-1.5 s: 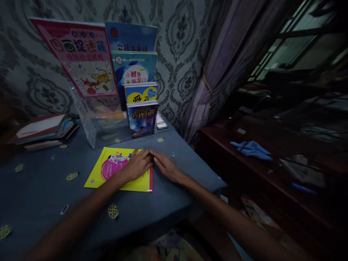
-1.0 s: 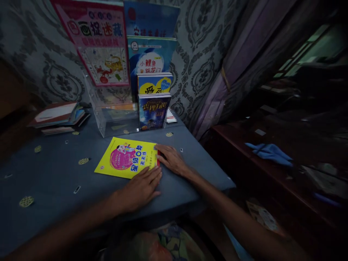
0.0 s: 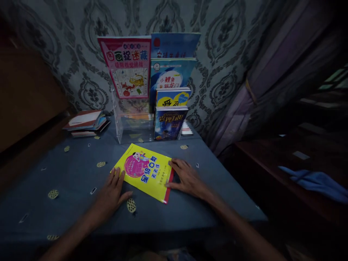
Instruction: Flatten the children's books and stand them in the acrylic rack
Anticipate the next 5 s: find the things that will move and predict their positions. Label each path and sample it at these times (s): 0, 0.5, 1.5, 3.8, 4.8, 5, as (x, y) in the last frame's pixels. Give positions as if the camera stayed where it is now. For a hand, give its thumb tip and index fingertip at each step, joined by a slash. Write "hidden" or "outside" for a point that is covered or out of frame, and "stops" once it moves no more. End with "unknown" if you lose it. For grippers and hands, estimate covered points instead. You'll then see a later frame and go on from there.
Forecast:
yellow children's workbook with pink circle: (145, 171) (150, 178) (151, 177) (141, 152) (122, 45) (122, 49)
left hand: (130, 192)/(125, 172) (140, 171)/(138, 155) (140, 170)/(134, 155) (131, 146)/(136, 141) (100, 44)/(105, 55) (102, 49)/(107, 58)
right hand: (164, 185)/(166, 164) (173, 210)/(167, 200) (153, 161)/(158, 150) (148, 133)/(151, 141) (144, 43)/(143, 41) (144, 46)/(142, 44)

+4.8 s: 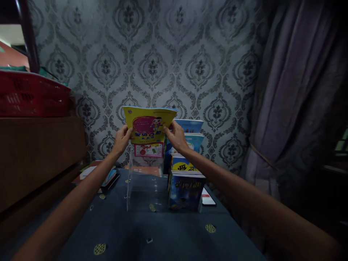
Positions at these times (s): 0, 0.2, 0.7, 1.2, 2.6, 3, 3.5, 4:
yellow children's workbook with pink circle: (148, 127) (148, 128) (147, 130) (147, 128) (149, 136) stops
left hand: (135, 127)/(135, 130) (135, 129)/(135, 131) (134, 130)/(133, 134) (135, 126)/(134, 131) (136, 133)/(137, 136) (136, 133)/(137, 136) stops
right hand: (165, 127)/(164, 125) (164, 128)/(163, 126) (162, 129)/(159, 129) (159, 122)/(158, 124) (164, 117)/(160, 117) stops

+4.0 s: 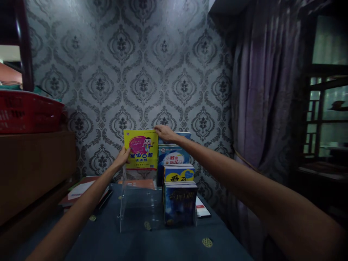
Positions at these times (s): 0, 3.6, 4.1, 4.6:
left hand: (131, 147)/(130, 148) (167, 178)/(159, 168) (169, 177)/(163, 168) (158, 185)/(158, 179)
right hand: (157, 130)/(153, 132) (194, 166)/(183, 170) (192, 166)/(185, 172) (199, 181)/(194, 174)

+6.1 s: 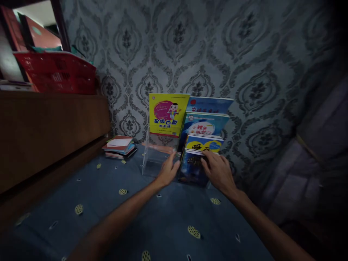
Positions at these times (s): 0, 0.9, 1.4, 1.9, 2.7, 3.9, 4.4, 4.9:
reddish-brown book with white panel: (119, 143) (119, 143) (115, 168) (137, 210) (173, 225) (184, 226) (182, 227) (181, 227)
left hand: (177, 161)/(177, 152) (115, 152)/(119, 149) (118, 183)/(122, 185) (148, 242)/(149, 245) outside (189, 233)/(198, 228) (167, 192)/(170, 190) (165, 194)/(173, 189)
right hand: (202, 158)/(200, 152) (168, 210)/(162, 201) (168, 208)/(162, 203) (169, 207)/(162, 203) (168, 211)/(162, 205) (191, 202)/(185, 192) stops

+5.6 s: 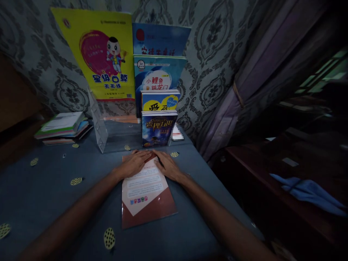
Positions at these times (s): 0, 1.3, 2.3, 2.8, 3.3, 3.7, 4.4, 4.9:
left hand: (144, 161)/(152, 155) (133, 163)/(138, 158) (149, 159)/(157, 155) (147, 160)/(156, 156) (150, 162)/(157, 158) (154, 163)/(156, 160) (155, 167)/(157, 164) (156, 170)/(159, 168)
right hand: (155, 161)/(150, 150) (153, 162)/(149, 155) (155, 166)/(151, 158) (156, 169)/(151, 160) (157, 173)/(152, 164) (157, 174)/(151, 164) (160, 172)/(153, 170) (162, 177)/(155, 174)

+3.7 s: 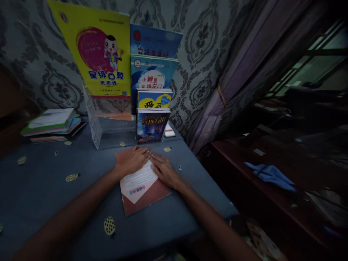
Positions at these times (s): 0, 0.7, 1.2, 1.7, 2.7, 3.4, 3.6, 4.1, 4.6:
reddish-brown book with white panel: (140, 179) (141, 179) (140, 180) (140, 180) (140, 176) (138, 172) stops
left hand: (150, 157)/(151, 154) (151, 160)/(153, 158) (152, 163)/(154, 162) (155, 165)/(155, 166) (152, 169)/(157, 165) (151, 170)/(157, 167) (152, 170)/(157, 168) (151, 171)/(158, 170) (152, 175)/(159, 172)
right hand: (152, 166)/(147, 158) (155, 165)/(149, 163) (157, 169)/(150, 167) (157, 174)/(152, 167) (156, 198)/(154, 174) (153, 194)/(152, 172) (153, 193)/(152, 172) (156, 193)/(153, 174) (160, 188)/(154, 177)

